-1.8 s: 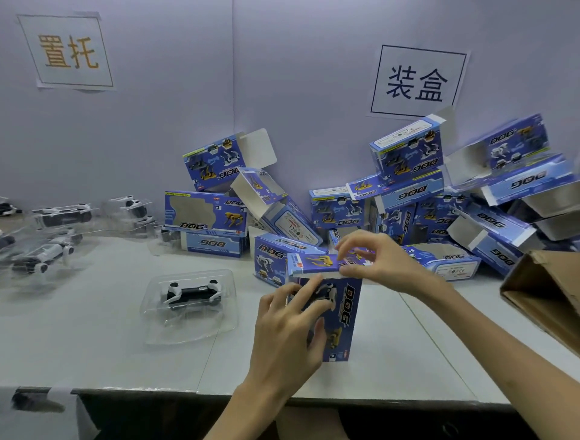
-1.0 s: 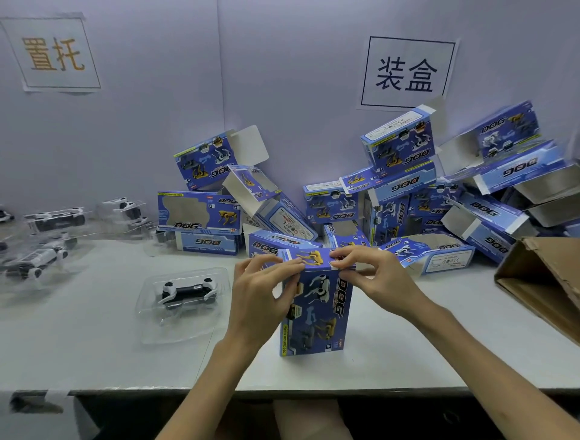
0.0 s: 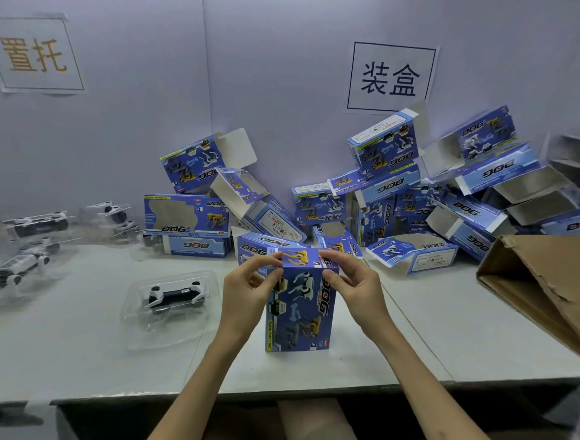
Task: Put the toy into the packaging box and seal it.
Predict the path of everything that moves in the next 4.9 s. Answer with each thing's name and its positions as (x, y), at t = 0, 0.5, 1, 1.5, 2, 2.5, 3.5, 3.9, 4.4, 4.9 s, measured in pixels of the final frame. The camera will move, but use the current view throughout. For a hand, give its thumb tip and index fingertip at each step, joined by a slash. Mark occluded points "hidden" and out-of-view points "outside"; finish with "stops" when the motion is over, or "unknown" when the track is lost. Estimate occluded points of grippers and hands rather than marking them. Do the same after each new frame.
blue DOG toy box: (300, 302) (299, 301) (300, 303) (300, 302) (299, 302) (278, 318) (290, 330) (305, 329) (334, 307) outside
left hand: (279, 268)/(283, 265) (280, 268)/(280, 267) (281, 271)/(275, 273) (281, 268)/(274, 270) (283, 267)/(279, 266) (325, 365)/(341, 358) (247, 292)/(268, 296) (259, 285)/(272, 290) (222, 276)/(241, 281) (250, 341)/(257, 342)
right hand: (325, 270)/(322, 255) (323, 270)/(319, 265) (321, 268)/(319, 271) (318, 258)/(316, 254) (319, 260)/(324, 242) (345, 306)/(318, 325) (324, 335)/(343, 259) (346, 327)/(359, 265) (368, 326)/(374, 315) (413, 304)/(431, 287)

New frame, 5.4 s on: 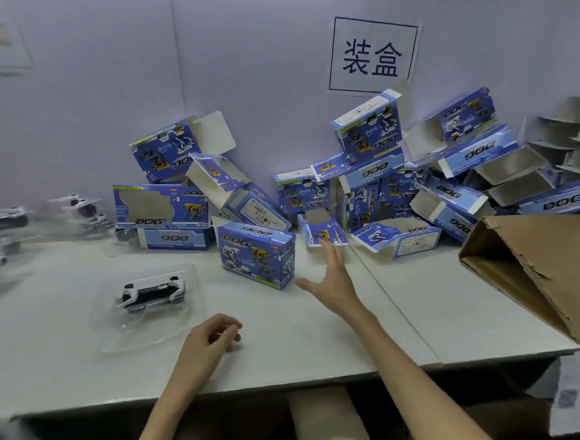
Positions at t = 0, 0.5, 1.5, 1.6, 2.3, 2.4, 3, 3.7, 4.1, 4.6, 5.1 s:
blue DOG toy box: (256, 255) (251, 247) (286, 181) (275, 175) (212, 189) (230, 199) (250, 214) (246, 224) (252, 224) (257, 207) (268, 211)
robot dog toy in clear tray: (150, 298) (149, 291) (287, 245) (287, 245) (289, 255) (291, 252) (312, 224) (302, 232) (299, 239) (288, 210) (275, 221)
left hand: (232, 329)/(241, 330) (193, 310)/(183, 290) (289, 247)/(272, 224) (284, 242)/(266, 221) (230, 227)/(189, 216) (234, 237)/(194, 219) (243, 260)/(226, 222) (242, 267)/(238, 226) (250, 270)/(254, 228) (262, 254)/(236, 221) (281, 254)/(254, 229)
right hand: (293, 278)/(318, 239) (279, 253)/(299, 233) (333, 233)/(327, 222) (320, 242)/(318, 223) (301, 286)/(305, 254) (303, 278)/(309, 250) (340, 250)/(326, 234) (320, 250)/(324, 228) (317, 249)/(323, 222) (356, 230)/(348, 218) (336, 234)/(329, 227)

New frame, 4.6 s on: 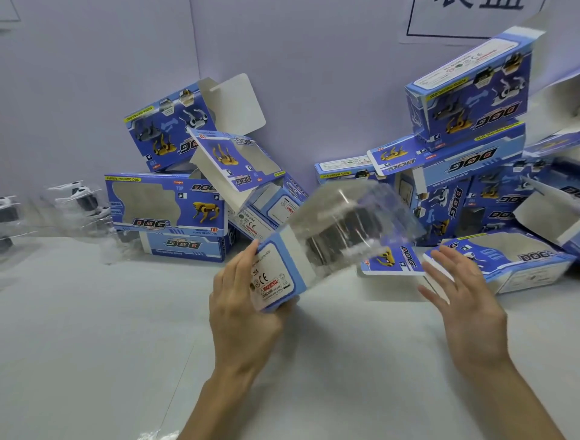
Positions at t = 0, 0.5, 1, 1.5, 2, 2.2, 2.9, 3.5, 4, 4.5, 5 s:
blue DOG toy box: (290, 259) (330, 299) (336, 302) (333, 302) (336, 301) (336, 302) (338, 289) (338, 294) (352, 291) (351, 290) (347, 289)
robot dog toy in clear tray: (344, 234) (320, 255) (324, 256) hidden hidden hidden (329, 236) (336, 242) (339, 232) (342, 238) (331, 233)
left hand: (295, 295)/(256, 242) (326, 307)/(284, 254) (331, 307)/(294, 253) (332, 304)/(280, 240) (317, 281)/(295, 229) (317, 272)/(311, 246) (330, 256)/(317, 243) (326, 260)/(318, 252) (375, 268)/(371, 230) (371, 272)/(371, 256) (369, 274)/(366, 255)
right hand: (456, 268)/(440, 245) (424, 275)/(408, 260) (326, 161)/(338, 191) (299, 240)/(317, 262) (304, 243)/(316, 262) (307, 248)/(318, 264) (364, 217)/(346, 211) (359, 238)/(341, 226) (362, 241)/(342, 217) (351, 185)/(339, 159) (354, 181)/(343, 166)

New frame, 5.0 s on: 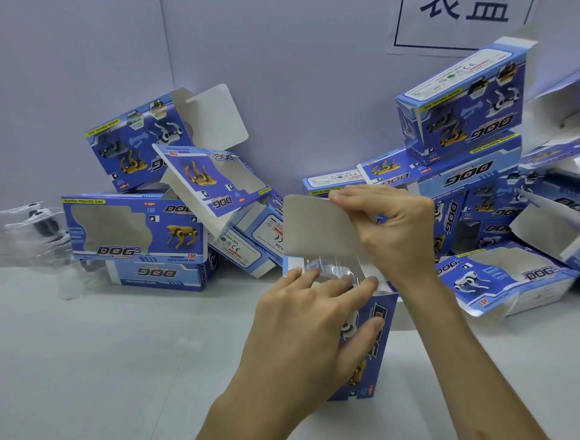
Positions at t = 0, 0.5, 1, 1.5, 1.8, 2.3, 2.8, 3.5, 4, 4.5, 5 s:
blue DOG toy box: (349, 334) (351, 336) (349, 336) (352, 336) (351, 335) (349, 332) (341, 338) (332, 331) (333, 330) (338, 333) (334, 340)
left hand: (377, 317)/(369, 289) (374, 316)/(369, 286) (372, 317)/(369, 287) (366, 309)/(369, 277) (351, 310)/(357, 288) (350, 330)/(352, 318) (344, 320)/(339, 282) (360, 332)/(380, 294) (358, 338)/(383, 296) (343, 324)/(362, 288) (292, 294)/(295, 284)
right hand: (350, 201)/(338, 185) (336, 195)/(334, 204) (323, 228)/(312, 217) (333, 258)/(305, 246) (336, 270)/(306, 254) (332, 286)/(306, 278) (342, 276)/(311, 259) (339, 275)/(309, 269) (350, 286)/(316, 264) (346, 296)/(316, 270) (344, 292)/(318, 270)

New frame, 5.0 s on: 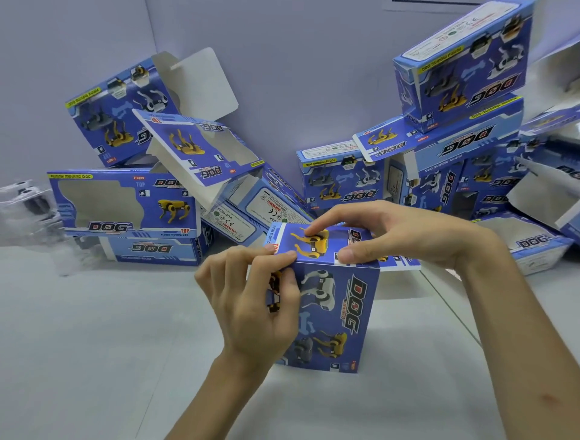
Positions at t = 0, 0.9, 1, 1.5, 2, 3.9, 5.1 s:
blue DOG toy box: (324, 304) (324, 296) (325, 295) (320, 280) (325, 282) hidden hidden
blue DOG toy box: (399, 264) (399, 264) (399, 264) (399, 264) (399, 264) (399, 264) (350, 231)
left hand: (282, 260)/(285, 250) (298, 254)/(295, 250) (299, 256)/(293, 249) (284, 243)/(287, 215) (303, 249)/(300, 230) unknown
right hand: (335, 258)/(309, 237) (330, 270)/(302, 244) (333, 270)/(303, 245) (334, 229)/(321, 214) (342, 230)/(326, 219) unknown

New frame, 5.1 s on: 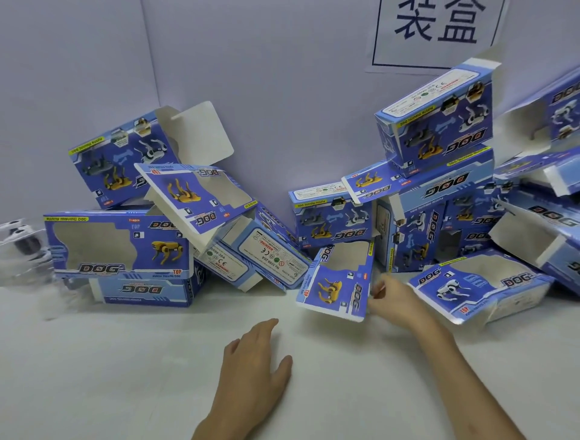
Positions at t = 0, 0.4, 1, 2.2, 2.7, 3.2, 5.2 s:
blue DOG toy box: (339, 279) (332, 275) (296, 273) (305, 322) (286, 322) hidden hidden
left hand: (289, 346)/(277, 308) (287, 301)/(277, 289) (240, 280)/(249, 277) (194, 292)/(226, 318) (281, 320)/(257, 280) unknown
right hand: (357, 301)/(370, 295) (358, 248)/(377, 258) (324, 236)/(338, 254) (339, 231)/(327, 219) (324, 253)/(311, 249) unknown

